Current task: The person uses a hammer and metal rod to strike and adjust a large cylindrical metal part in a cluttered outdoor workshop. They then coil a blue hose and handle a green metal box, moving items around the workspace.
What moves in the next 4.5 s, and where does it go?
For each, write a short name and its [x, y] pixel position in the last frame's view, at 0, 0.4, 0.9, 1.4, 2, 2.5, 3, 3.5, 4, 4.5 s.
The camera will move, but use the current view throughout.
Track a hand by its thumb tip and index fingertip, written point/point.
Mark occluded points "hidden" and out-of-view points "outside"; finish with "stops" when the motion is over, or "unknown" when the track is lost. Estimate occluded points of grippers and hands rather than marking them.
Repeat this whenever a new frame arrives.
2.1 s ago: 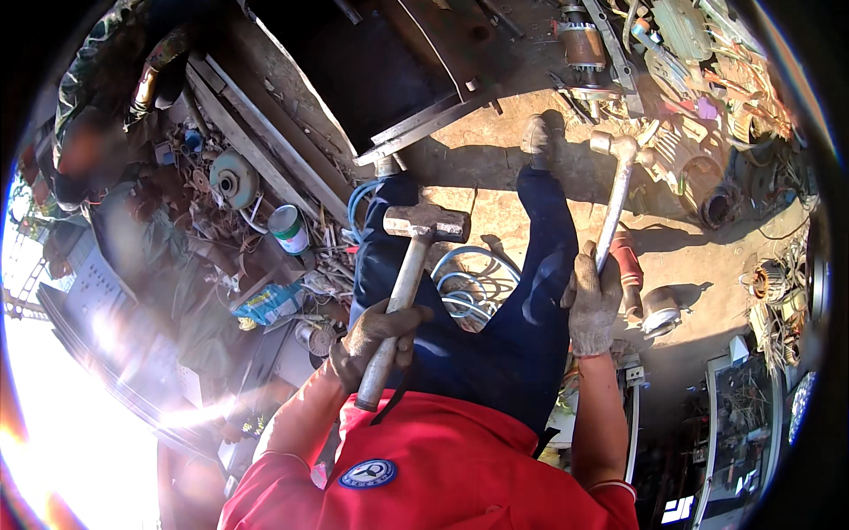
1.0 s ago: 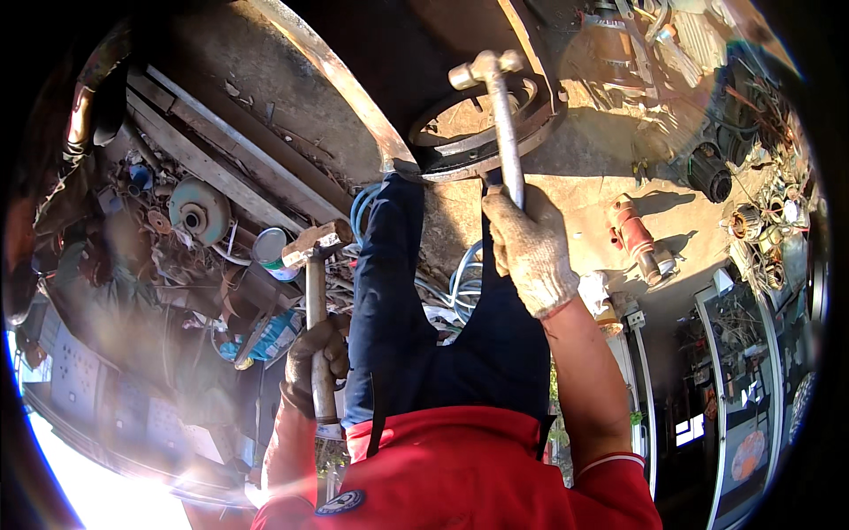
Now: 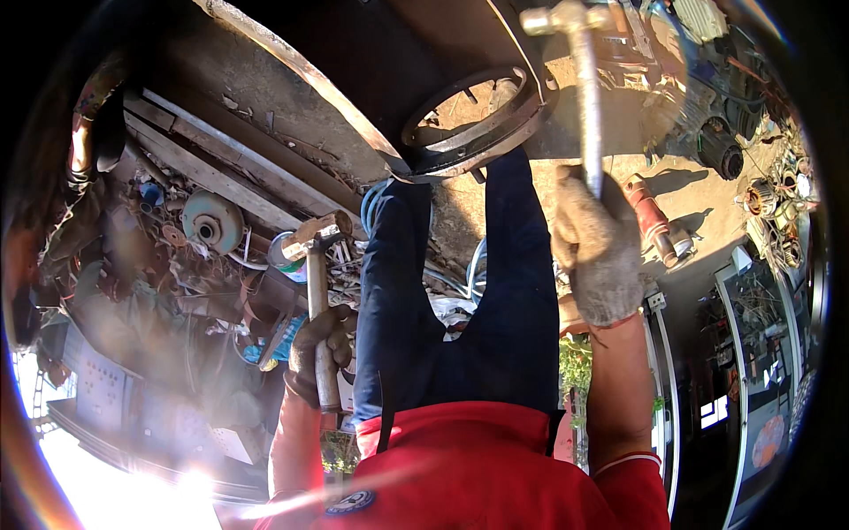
sledgehammer with metal handle: [317, 278] [324, 281] [321, 280] [319, 275] [309, 278] [312, 273] [360, 277] [477, 262] [453, 168] [567, 147]
ball-peen hammer: [586, 86] [486, 136] [463, 153] [486, 141] [496, 117] [563, 140] [577, 125] [547, 96] stops
left hand: [327, 314]/[346, 311] [330, 317]/[352, 313] [331, 315]/[348, 311] [325, 308]/[343, 307] [320, 313]/[335, 310] [323, 310]/[337, 305] [378, 309]/[388, 313] [509, 341]/[502, 337] [508, 303]/[498, 307] [527, 301]/[526, 279]
right hand: [575, 174]/[567, 173] [485, 209]/[487, 210] [421, 189]/[430, 197] [504, 158]/[498, 163] [487, 161]/[492, 173] [518, 195]/[518, 196] [581, 152]/[581, 151] [482, 301]/[468, 283] [433, 188]/[441, 195] [511, 181]/[506, 188]

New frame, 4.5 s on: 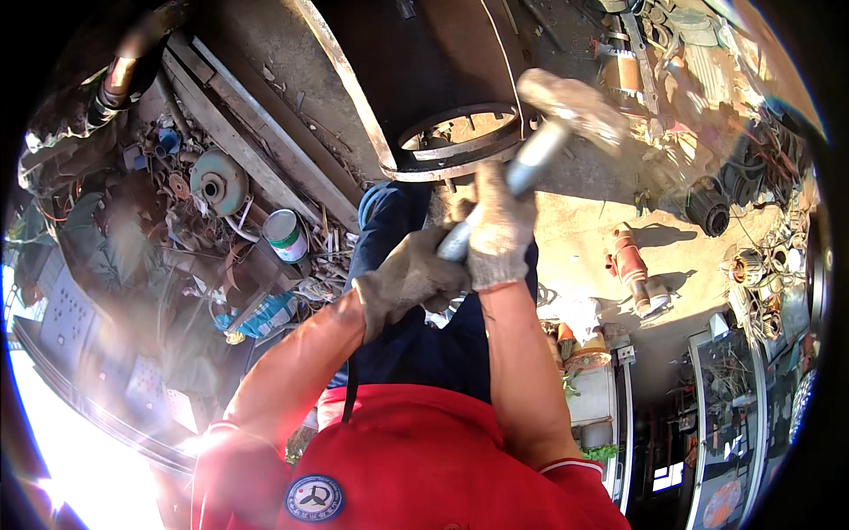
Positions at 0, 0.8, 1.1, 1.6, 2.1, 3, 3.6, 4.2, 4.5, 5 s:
sledgehammer with metal handle: [537, 152] [398, 171] [703, 193] [400, 186] [449, 213] [313, 162] [289, 105] outside [389, 46] [504, 193]
left hand: [487, 275]/[490, 259] [417, 276]/[414, 269] [593, 297]/[581, 281] [430, 298]/[426, 293] [450, 347]/[443, 339] [377, 299]/[382, 297] [389, 292]/[395, 285] [327, 271]/[343, 265] [318, 279]/[336, 271] [323, 104]/[327, 105]
right hand: [487, 172]/[484, 180] [380, 197]/[391, 202] [641, 200]/[634, 186] [378, 237]/[394, 236] [408, 235]/[426, 229] [353, 167]/[356, 152] [309, 111]/[316, 103] [289, 40]/[300, 12] [324, 107]/[335, 83] [411, 228]/[438, 210]

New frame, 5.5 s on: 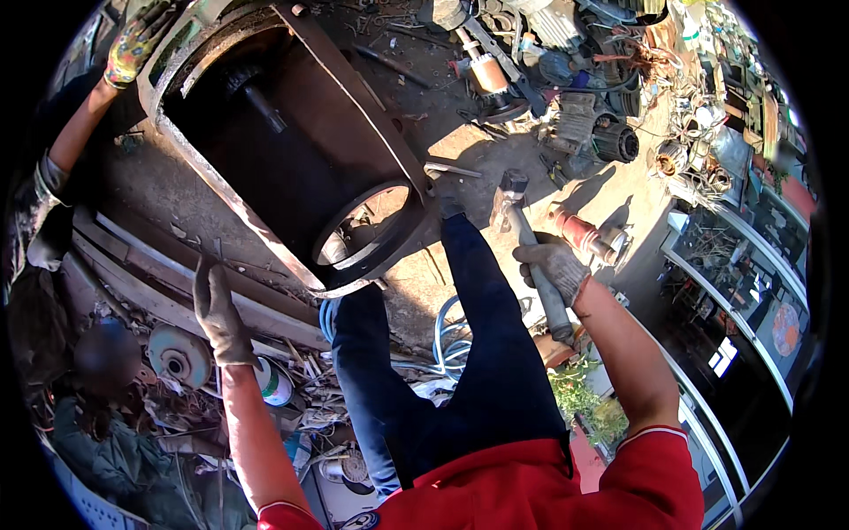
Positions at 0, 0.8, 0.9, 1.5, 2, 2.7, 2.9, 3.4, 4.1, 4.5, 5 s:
sledgehammer with metal handle: [523, 232] [457, 130] [457, 130] [457, 130] hidden hidden hidden hidden hidden hidden hidden
red-handled cutting torch: [342, 367] [342, 367] [342, 367] [342, 367] [342, 367] [342, 367] [336, 370] [357, 394] [448, 516] outside outside
blue gas hose: [448, 347] [448, 347] [448, 347] [448, 347] [448, 347] [448, 347] [448, 347] [462, 344] [511, 451] [507, 474] [502, 439]
left hand: [212, 277]/[208, 262] [403, 378]/[389, 376] [420, 370]/[402, 365] [491, 405]/[494, 394] [609, 304]/[606, 292] [574, 319]/[574, 311] [580, 313]/[578, 303] [482, 395]/[479, 388] [470, 526]/[472, 522] [506, 521]/[499, 517] outside/[484, 529]
right hand: [513, 251]/[518, 249] [594, 258]/[587, 250] [615, 292]/[611, 284] [606, 240]/[602, 229] [430, 312]/[418, 302] [368, 373]/[352, 366] [350, 364]/[337, 356] [373, 386]/[364, 382] [461, 508]/[452, 509] outside outside

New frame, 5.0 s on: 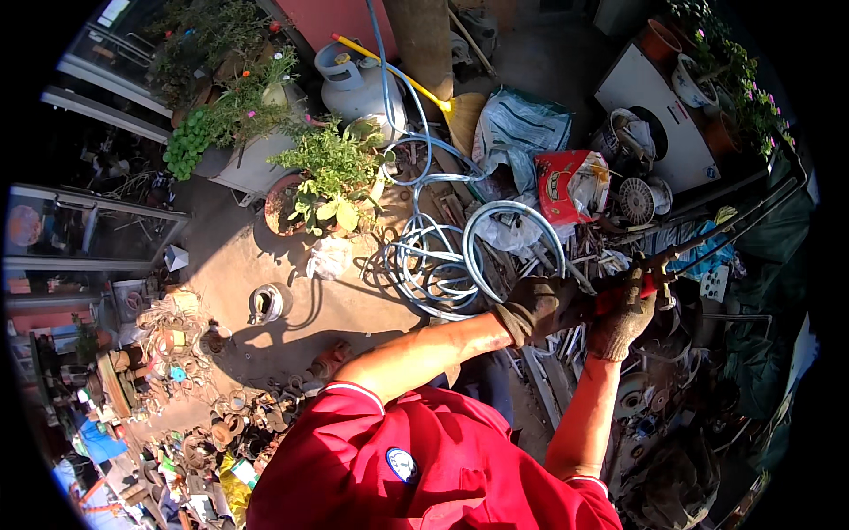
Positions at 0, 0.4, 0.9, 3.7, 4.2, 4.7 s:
red-handled cutting torch: [650, 278] [631, 278] [582, 248] [481, 184] [481, 184] [472, 178]
blue gas hose: [458, 258] [469, 265] [434, 204] stops
left hand: [580, 316]/[578, 297] [491, 277]/[484, 251] [352, 97]/[334, 103] unknown
right hand: [637, 269]/[636, 262] [615, 272]/[614, 271] [562, 252]/[569, 251] [469, 200]/[469, 205] [466, 200]/[470, 206] [461, 192]/[465, 198]

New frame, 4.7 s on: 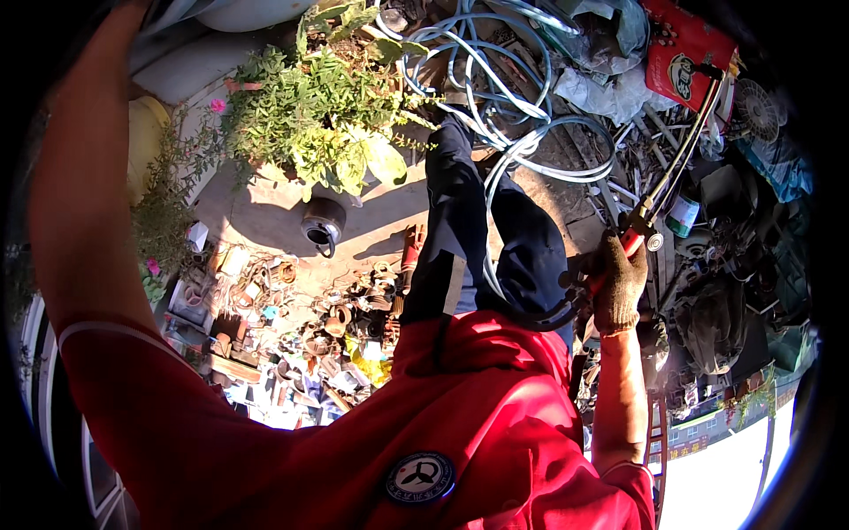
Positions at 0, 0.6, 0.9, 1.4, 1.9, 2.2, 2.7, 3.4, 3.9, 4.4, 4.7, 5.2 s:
red-handled cutting torch: [637, 232] [686, 285] [701, 287] [709, 341] [671, 288] [613, 254] [594, 246] [705, 358] [751, 449] hidden hidden hidden
blue gas hose: [501, 93] [501, 93] [501, 93] [501, 93] [501, 93] [516, 122] [499, 130] [701, 350] hidden hidden hidden hidden
right hand: [612, 235]/[614, 240] [660, 278]/[678, 269] [676, 283]/[694, 274] [691, 336]/[695, 326] [658, 278]/[655, 278] [601, 251]/[601, 250] [582, 245]/[582, 249] [696, 352]/[694, 342] [744, 458]/[759, 432] unknown

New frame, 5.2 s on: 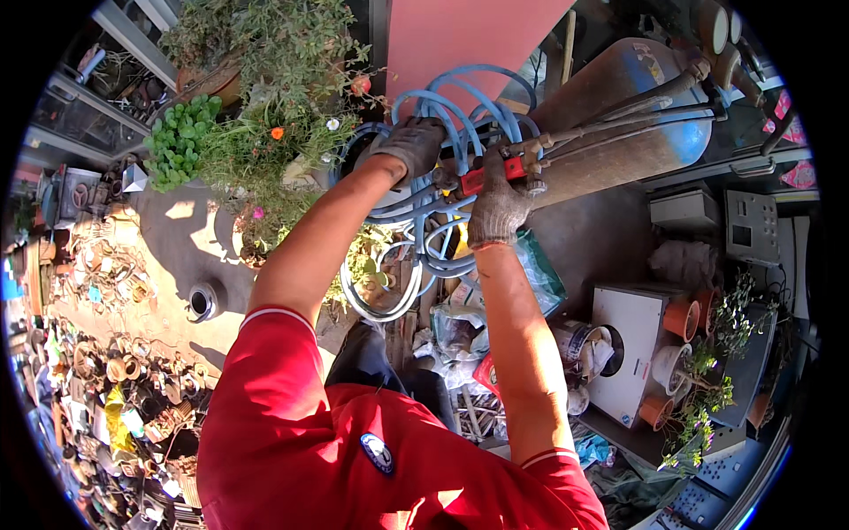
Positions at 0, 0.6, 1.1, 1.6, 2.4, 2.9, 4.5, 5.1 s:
red-handled cutting torch: [520, 162] [495, 207] [484, 229] [497, 316] [499, 386] [497, 337] [502, 393] [502, 407]
blue gas hose: [438, 172] [420, 210] [421, 233] [447, 293] [453, 289] stops
yellow-handled broom: [466, 262] [466, 262] [466, 262] [466, 262] [466, 262] [466, 262] [590, 306] [660, 365]
left hand: [434, 146]/[437, 126] [401, 240]/[411, 239] [392, 241]/[387, 244] [414, 295]/[398, 281] [438, 155]/[439, 145] [444, 176]/[447, 172] [593, 304]/[608, 293] [615, 438]/[640, 423]
right hand: [493, 153]/[507, 150] [470, 202]/[479, 200] [459, 228]/[465, 225] [473, 315]/[478, 315] [490, 375]/[494, 381] [483, 329]/[491, 331] [495, 384]/[498, 388] [501, 395]/[505, 395]

